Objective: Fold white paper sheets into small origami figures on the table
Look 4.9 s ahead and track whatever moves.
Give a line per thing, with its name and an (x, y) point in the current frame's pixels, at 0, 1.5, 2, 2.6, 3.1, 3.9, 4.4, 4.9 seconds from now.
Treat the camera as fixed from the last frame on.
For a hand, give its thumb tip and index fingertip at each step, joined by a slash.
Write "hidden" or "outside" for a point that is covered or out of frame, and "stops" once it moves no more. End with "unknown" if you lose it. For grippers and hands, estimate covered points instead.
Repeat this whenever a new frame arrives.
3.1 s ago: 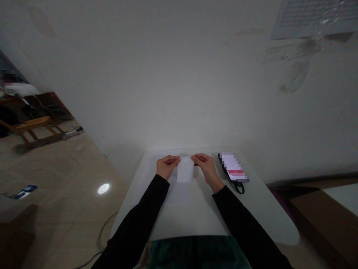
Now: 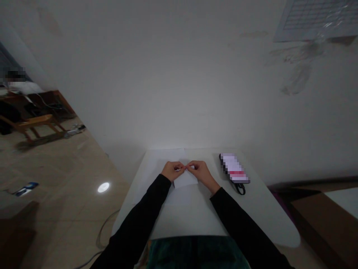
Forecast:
small folded white paper: (186, 178) (185, 177) (182, 171) (188, 168) (189, 170) (188, 169) (194, 183) (193, 194)
left hand: (186, 169)/(185, 170) (186, 170)/(186, 170) (181, 163)/(180, 164) (180, 166)/(183, 162) (178, 171)/(183, 168) (180, 170)/(183, 168) (187, 188)/(189, 178) (185, 198)/(187, 193)
right hand: (187, 167)/(186, 169) (186, 166)/(186, 167) (188, 164)/(188, 168) (196, 162)/(196, 161) (195, 165)/(200, 166) (193, 165)/(197, 166) (208, 199)/(193, 194) (208, 210)/(202, 208)

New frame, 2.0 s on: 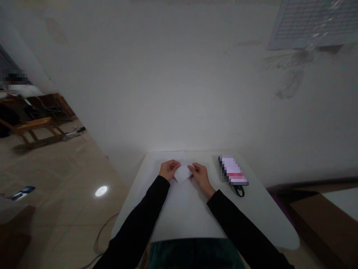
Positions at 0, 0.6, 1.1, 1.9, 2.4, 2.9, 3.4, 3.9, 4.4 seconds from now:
small folded white paper: (182, 173) (187, 170) (189, 172) (188, 171) (194, 185) (193, 195) (204, 207) (206, 207) (208, 205)
left hand: (181, 165)/(180, 166) (180, 168)/(183, 164) (178, 172)/(183, 170) (180, 172)/(183, 170) (187, 190)/(189, 180) (185, 200)/(187, 194) (204, 235)/(211, 227) (210, 243)/(218, 228) (210, 228)/(214, 214)
right hand: (188, 166)/(188, 170) (196, 164)/(196, 163) (195, 167)/(200, 168) (193, 167)/(197, 168) (208, 201)/(193, 195) (208, 211)/(202, 209) (219, 210)/(217, 210) (214, 200)/(218, 207) (214, 200)/(218, 205)

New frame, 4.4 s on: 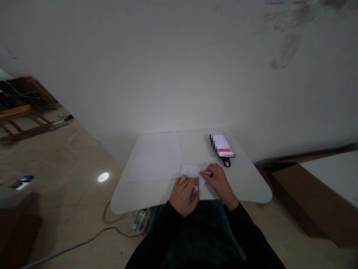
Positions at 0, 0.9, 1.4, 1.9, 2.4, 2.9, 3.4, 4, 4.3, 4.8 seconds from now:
small folded white paper: (196, 176) (198, 174) (199, 176) (200, 178) (201, 178) (202, 178) (200, 181) (199, 184) (198, 179) (200, 174)
left hand: (197, 193)/(200, 182) (192, 191)/(202, 184) (201, 185)/(200, 185) (201, 190)/(200, 186) (200, 196)/(201, 187) (199, 196)/(200, 187) (199, 206)/(203, 187) (197, 187)/(196, 185) (195, 178)/(191, 176) (197, 176)/(191, 173)
right hand: (202, 172)/(205, 176) (201, 172)/(205, 175) (202, 171)/(204, 170) (210, 194)/(200, 186) (210, 196)/(198, 191) (220, 181)/(209, 178) (213, 193)/(200, 192) (217, 194)/(203, 196) (212, 187)/(200, 187) (212, 184)/(200, 183)

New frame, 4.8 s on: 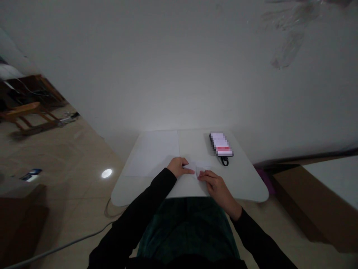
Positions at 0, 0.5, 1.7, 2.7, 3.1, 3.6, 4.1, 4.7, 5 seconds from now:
left hand: (194, 173)/(188, 171) (195, 176)/(190, 167) (194, 168)/(189, 166) (193, 167)/(188, 165) (193, 167)/(188, 165) (191, 166)/(187, 163) (198, 197)/(197, 178) (199, 199)/(197, 178) (198, 195)/(196, 179)
right hand: (208, 181)/(197, 180) (208, 183)/(196, 181) (205, 189)/(193, 180) (206, 185)/(193, 176) (206, 185)/(193, 176) stops

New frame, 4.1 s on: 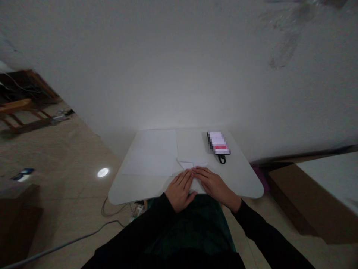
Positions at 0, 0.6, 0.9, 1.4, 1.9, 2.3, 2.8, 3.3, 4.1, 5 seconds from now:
left hand: (196, 194)/(195, 176) (197, 195)/(195, 176) (196, 192)/(195, 176) (190, 182)/(188, 171) (190, 177)/(190, 178) (192, 177)/(191, 178) (192, 179)/(193, 179) (192, 179)/(194, 178) (192, 181)/(195, 177) (195, 178)/(194, 178)
right hand: (202, 180)/(191, 175) (202, 181)/(191, 175) (202, 180)/(191, 175) (203, 181)/(191, 176) (198, 171)/(199, 168) (196, 167)/(199, 170) stops

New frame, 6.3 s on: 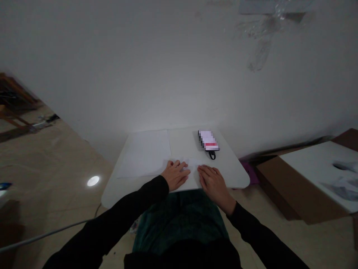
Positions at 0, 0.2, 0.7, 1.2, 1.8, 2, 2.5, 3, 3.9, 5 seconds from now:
small folded white paper: (192, 166) (192, 166) (189, 166) (188, 167) (189, 176) (188, 176) (192, 171) (180, 172) (182, 170) (181, 177)
left hand: (187, 178)/(188, 175) (188, 178)/(189, 175) (190, 191)/(190, 175) (183, 191)/(190, 176) (186, 193)/(190, 182) (186, 192)/(189, 185) (189, 184)/(196, 182) (173, 178)/(176, 178) (182, 179)/(177, 163) (179, 182)/(181, 174)
right hand: (202, 176)/(197, 169) (204, 172)/(201, 166) (194, 185)/(187, 176) (196, 183)/(188, 175) (197, 192)/(191, 184) (196, 193)/(189, 184) (200, 188)/(193, 183) (187, 181)/(183, 183) (183, 172)/(184, 163) (186, 180)/(178, 175)

